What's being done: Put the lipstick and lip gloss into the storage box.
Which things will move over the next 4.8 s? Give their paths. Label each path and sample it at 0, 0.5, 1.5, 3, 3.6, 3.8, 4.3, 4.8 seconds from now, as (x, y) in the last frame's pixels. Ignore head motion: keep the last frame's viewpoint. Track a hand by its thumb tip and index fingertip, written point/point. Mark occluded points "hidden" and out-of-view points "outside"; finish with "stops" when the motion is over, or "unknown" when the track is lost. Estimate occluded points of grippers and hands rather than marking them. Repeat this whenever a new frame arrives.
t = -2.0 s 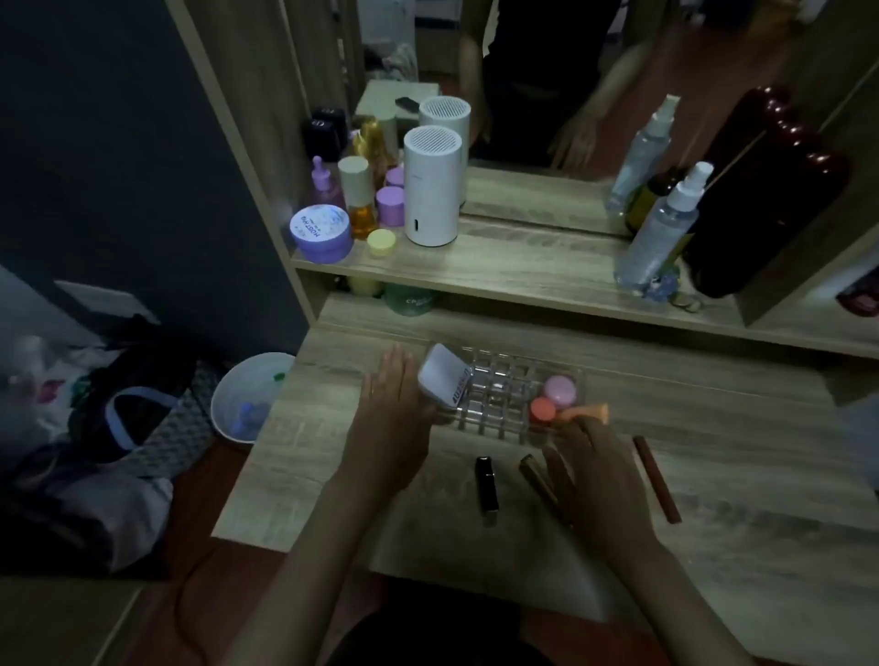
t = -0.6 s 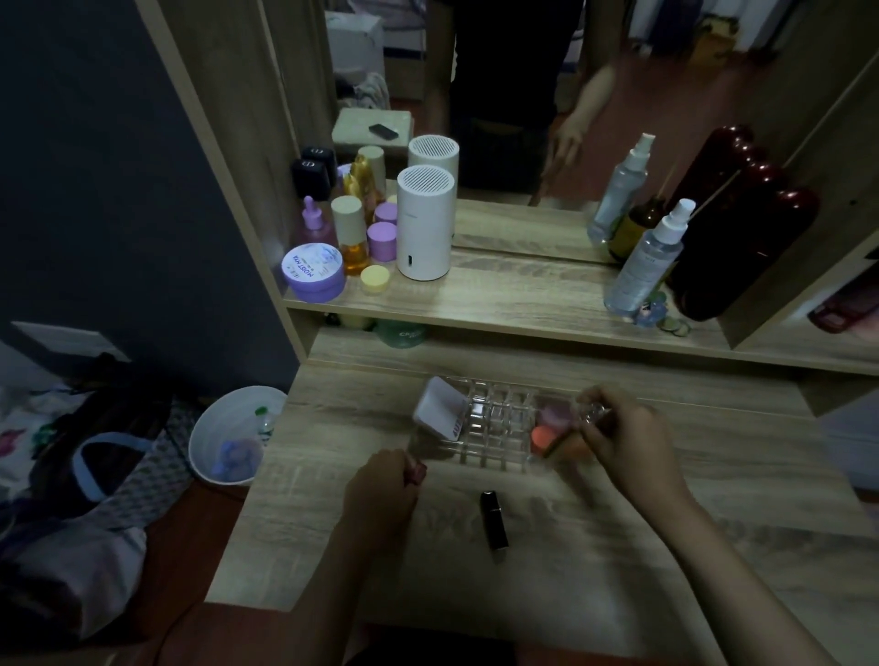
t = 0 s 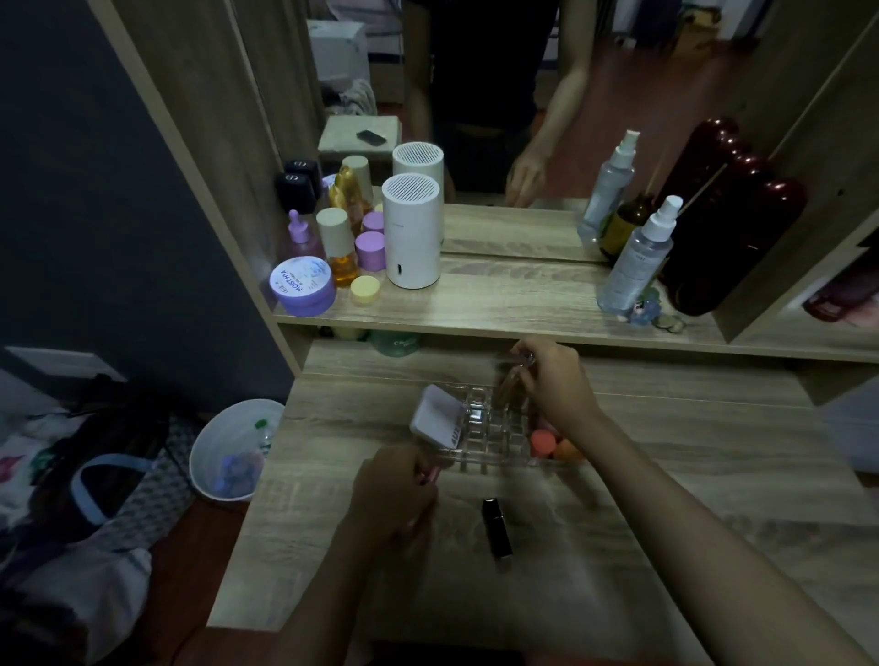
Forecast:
gold lip gloss with silver top: (518, 380) (507, 389) stops
metallic pink lip gloss: (427, 479) (472, 383) (485, 364) (479, 389) stops
slim red-brown lip tube: hidden hidden hidden (569, 392) (523, 404) (522, 404) (534, 404) (534, 404)
rounded black lipstick: hidden (408, 513) (408, 513) (408, 513) (408, 513) (406, 500) (409, 505) (470, 414)
left hand: (434, 473)/(424, 463) (473, 389)/(466, 384) (480, 376)/(484, 362) (478, 398)/(475, 384) (421, 469)/(418, 465) (427, 508)/(417, 479) (430, 491)/(428, 469) (476, 414)/(474, 397)
right hand: (523, 366)/(513, 354) (507, 380)/(499, 373) (573, 403)/(577, 363) (582, 405)/(571, 388) (529, 404)/(514, 403) (527, 407)/(516, 398) (522, 470)/(520, 455) (494, 533)/(494, 501)

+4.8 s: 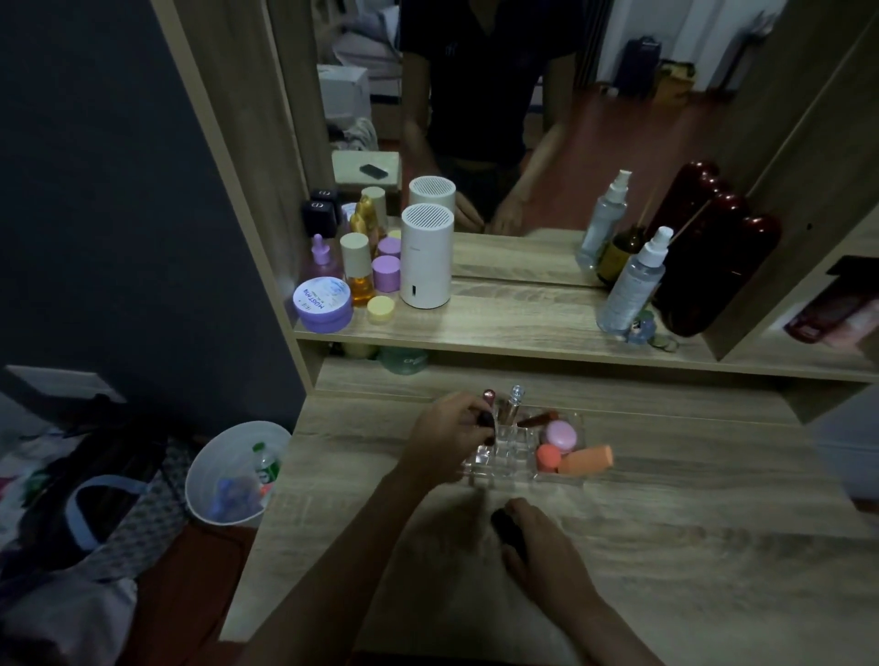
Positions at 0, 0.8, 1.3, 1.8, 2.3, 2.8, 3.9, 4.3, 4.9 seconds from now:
slim red-brown lip tube: (537, 419) (537, 419) (537, 419) (537, 419) (537, 419) (538, 404) (536, 406) (531, 400) (531, 400)
black lipstick with silver band: (508, 530) (508, 424) (502, 432) stops
left hand: (486, 427)/(484, 411) (493, 425)/(495, 407) (489, 433)/(490, 415) (487, 430)/(488, 413) (490, 386)/(496, 362) (506, 388)/(516, 375) (488, 388)/(491, 374) (486, 428)/(485, 412) (484, 433)/(484, 410)
right hand: (504, 544)/(503, 514) (521, 434)/(503, 412) (500, 445)/(493, 420) (509, 435)/(494, 417) (545, 413)/(544, 392) (541, 399)/(526, 397) (531, 403)/(533, 398) (513, 424)/(515, 422) (525, 416)/(516, 417)

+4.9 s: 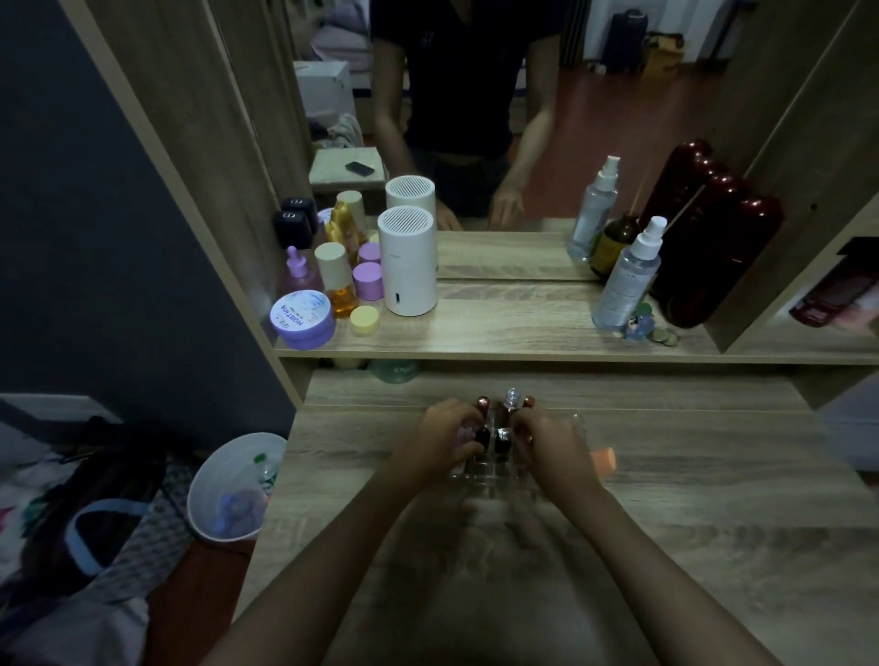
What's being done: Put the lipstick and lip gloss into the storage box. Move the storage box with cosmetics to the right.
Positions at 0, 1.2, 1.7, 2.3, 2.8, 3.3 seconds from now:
clear plastic cosmetics organizer: (500, 450) (511, 451) (581, 452) (684, 459) (760, 462) (783, 464)
gold lip gloss with silver top: (510, 406) (524, 413) (600, 413) (717, 421) (799, 424) (828, 426)
metallic pink lip gloss: (482, 408) (483, 412) (547, 412) (645, 416) (713, 421) (732, 422)
slim red-brown lip tube: (527, 405) (528, 414) (595, 416) (697, 424) (768, 428) (789, 429)
black lipstick with silver band: (503, 442) (509, 443) (574, 442) (674, 450) (746, 454) (767, 456)
rounded black lipstick: (482, 438) (489, 443) (556, 442) (656, 447) (728, 452) (751, 453)
left hand: (480, 442)/(479, 418) (411, 426)/(436, 442) (483, 420)/(503, 442) (579, 419)/(597, 442) (651, 423)/(658, 445) (667, 427)/(688, 458)
right hand: (521, 424)/(513, 424) (644, 452)/(600, 458) (716, 457)/(668, 459) (836, 474)/(768, 473) outside/(843, 476) outside/(856, 481)

